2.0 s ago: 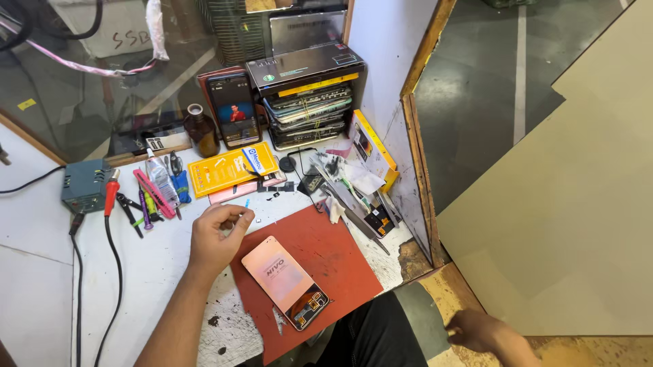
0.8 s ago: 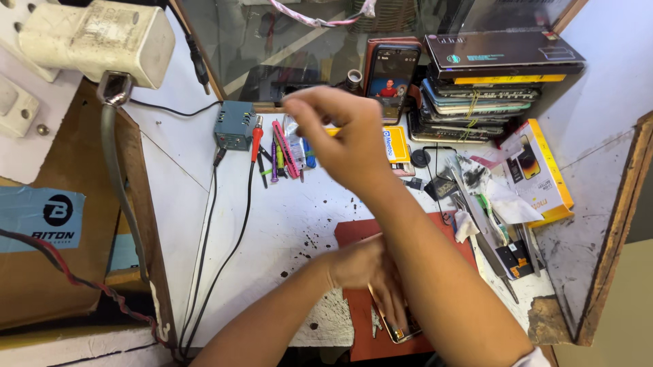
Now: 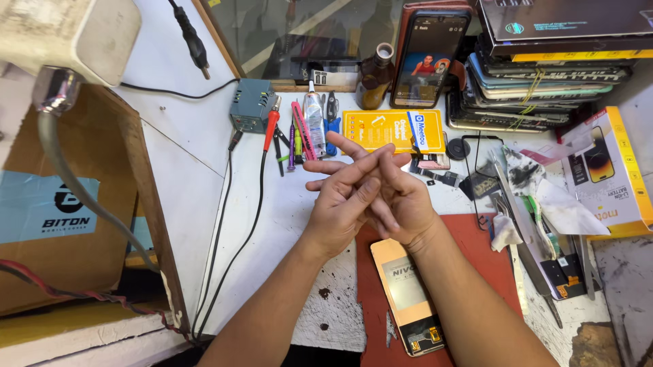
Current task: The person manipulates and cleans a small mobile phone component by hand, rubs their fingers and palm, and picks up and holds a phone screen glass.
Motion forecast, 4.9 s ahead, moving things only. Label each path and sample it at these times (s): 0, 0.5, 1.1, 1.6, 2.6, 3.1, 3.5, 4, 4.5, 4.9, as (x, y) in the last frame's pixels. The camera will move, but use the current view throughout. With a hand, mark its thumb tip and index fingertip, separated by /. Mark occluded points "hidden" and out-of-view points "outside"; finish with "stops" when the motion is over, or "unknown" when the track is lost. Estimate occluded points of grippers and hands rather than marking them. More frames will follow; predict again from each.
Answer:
left hand: (375, 180)/(390, 146) (347, 165)/(358, 154) (405, 207)/(405, 196) (405, 209)/(407, 199) (418, 218)/(426, 197) (426, 228)/(435, 189) (421, 211)/(423, 195) (413, 211)/(414, 202) (423, 217)/(435, 190) (421, 218)/(422, 201)
right hand: (392, 146)/(332, 137) (466, 134)/(351, 122) (463, 140)/(380, 114) (463, 142)/(385, 116) (490, 136)/(407, 104) (495, 138)/(414, 102) (499, 138)/(407, 100) (488, 138)/(402, 106) (516, 136)/(427, 96) (498, 135)/(406, 102)

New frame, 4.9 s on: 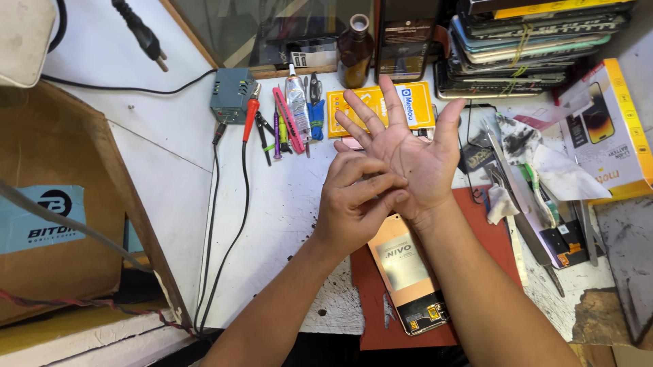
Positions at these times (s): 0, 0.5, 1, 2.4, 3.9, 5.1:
black-edged phone screen glass: (483, 150) (483, 150) (483, 150) (483, 150) (472, 123) (365, 133)
left hand: (403, 196)/(401, 178) (393, 185)/(389, 177) (324, 151)/(334, 164) (337, 143)/(342, 138) (340, 149)/(338, 134) (331, 140)/(335, 136)
right hand: (475, 98)/(379, 74) (452, 105)/(365, 79) (461, 95)/(370, 75) (361, 129)/(355, 148) (495, 118)/(493, 102) (396, 159)/(418, 92)

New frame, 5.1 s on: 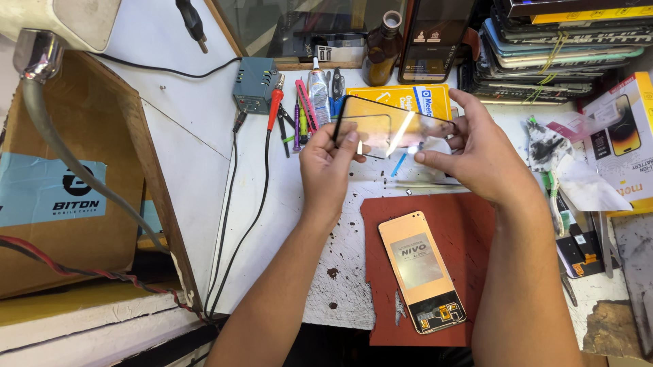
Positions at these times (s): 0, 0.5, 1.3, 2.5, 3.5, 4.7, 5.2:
black-edged phone screen glass: (393, 128) (369, 120) (390, 144) (375, 144) (372, 144) (386, 117) (397, 108)
small crumpled white tissue: hidden (462, 128) (506, 119) stops
left hand: (357, 134)/(360, 129) (322, 121)/(327, 118) (341, 127)/(360, 134) (330, 125)/(348, 132) (329, 125)/(347, 132) (310, 120)/(335, 112) (373, 154)/(376, 132)
right hand: (420, 158)/(447, 94) (468, 115)/(465, 110) (400, 141)/(396, 127) (391, 144)/(385, 123) (390, 148)/(384, 127) (408, 130)/(402, 117) (414, 123)/(408, 113)

